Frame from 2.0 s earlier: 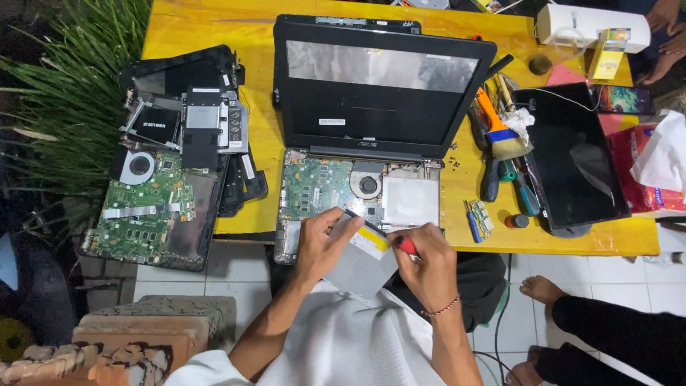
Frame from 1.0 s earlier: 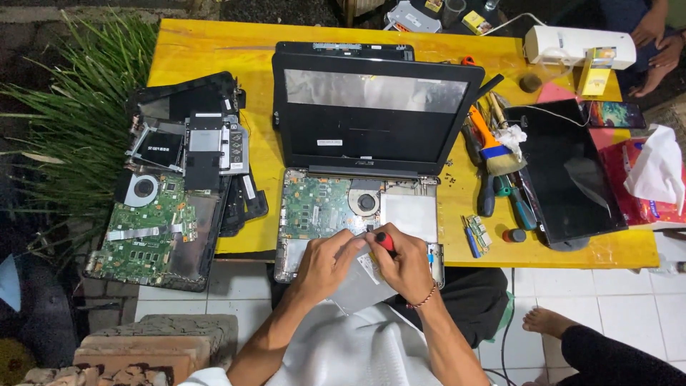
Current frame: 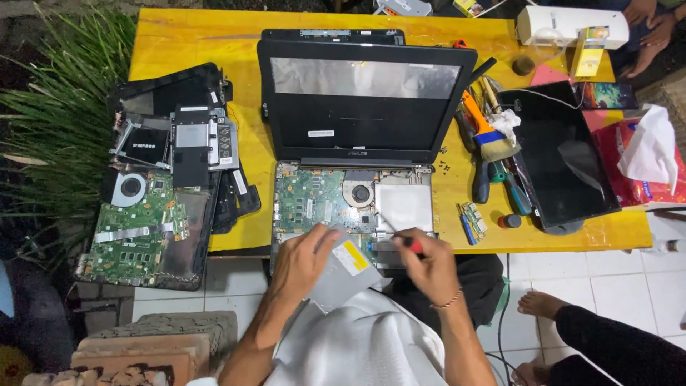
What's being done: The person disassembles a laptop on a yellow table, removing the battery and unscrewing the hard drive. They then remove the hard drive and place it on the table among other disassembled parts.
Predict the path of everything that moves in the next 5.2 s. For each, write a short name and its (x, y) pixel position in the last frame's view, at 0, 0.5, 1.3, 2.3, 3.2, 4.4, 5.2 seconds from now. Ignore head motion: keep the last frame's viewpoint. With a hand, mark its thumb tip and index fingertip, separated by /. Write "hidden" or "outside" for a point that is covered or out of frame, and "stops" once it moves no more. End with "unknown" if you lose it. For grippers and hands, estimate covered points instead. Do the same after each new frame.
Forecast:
silver optical drive with yellow label: (343, 273) (364, 284) (487, 188) (228, 149) (229, 48) (231, 54) (231, 54)
red-handled screwdriver: (412, 244) (384, 251) (527, 233) (418, 212) (450, 260) (418, 257) (414, 256)
black plastic cover with silver patch: (191, 146) (191, 146) (191, 146) (191, 146) (191, 146) (186, 145) (161, 206)
thin black drive bezel strip: (369, 237) (368, 242) (322, 247) (387, 237) (416, 251) (389, 251) (388, 253)
left hand: (339, 236)/(332, 245) (357, 238)/(365, 249) (313, 222)/(320, 218) (217, 161)/(219, 169) (220, 33)/(199, 36) (214, 144)/(169, 150) (196, 200)/(141, 210)
right hand: (398, 243)/(395, 248) (363, 250)/(370, 236) (508, 217)/(506, 232) (398, 202)/(383, 203) (437, 245)/(419, 251) (402, 247)/(390, 250) (398, 245)/(385, 250)

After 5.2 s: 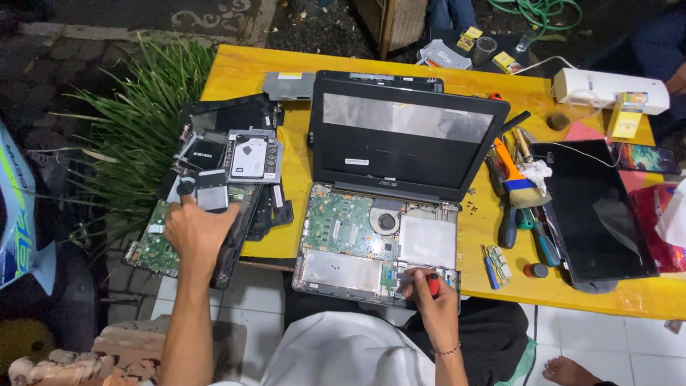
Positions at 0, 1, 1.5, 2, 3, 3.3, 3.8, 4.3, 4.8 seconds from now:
red-handled screwdriver: (433, 285) (431, 290) (437, 293) (430, 281) (452, 277) (452, 286) (585, 340) (585, 263) (547, 196)
hard drive in metal caddy: (252, 157) (254, 153) (260, 151) (323, 201) (399, 262) (395, 268) (547, 283) (539, 223) (509, 182)
thin black drive bezel strip: (407, 279) (404, 280) (412, 285) (404, 275) (357, 237) (357, 237) (358, 236) (379, 247) (369, 248)
left hand: (239, 204)/(192, 207) (288, 166)/(223, 149) (292, 165)/(227, 145) (351, 235)/(289, 177) (370, 260)/(374, 255) (373, 261)/(377, 260) (351, 247)/(358, 223) (374, 261)/(381, 255) (364, 261)/(373, 255)
right hand: (417, 272)/(405, 276) (417, 278)/(404, 282) (423, 280)/(410, 285) (413, 270)/(403, 271) (429, 264)/(426, 271) (426, 274)/(426, 273) (571, 302)/(565, 305) (569, 240)/(562, 243) (535, 186)/(538, 204)

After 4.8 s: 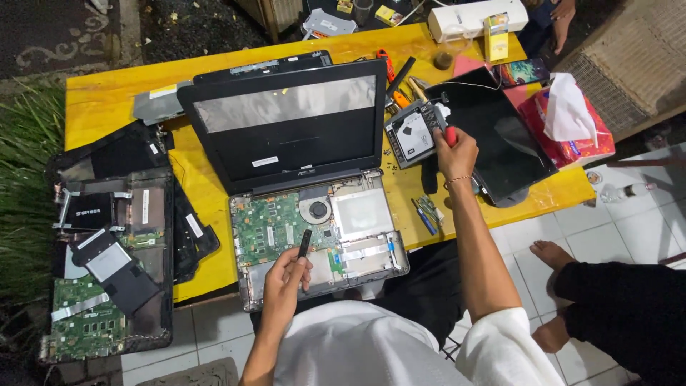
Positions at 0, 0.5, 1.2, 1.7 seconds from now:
red-handled screwdriver: (450, 136) (444, 139) (445, 138) (390, 214)
thin black drive bezel strip: (304, 246) (322, 245) (322, 246) (320, 219)
left hand: (303, 260)/(312, 249) (320, 259)/(328, 250) (321, 261)/(327, 252) (327, 230)/(325, 227)
right hand: (437, 130)/(445, 146) (431, 136)/(438, 135) (438, 136)/(441, 136) (374, 210)/(372, 209)

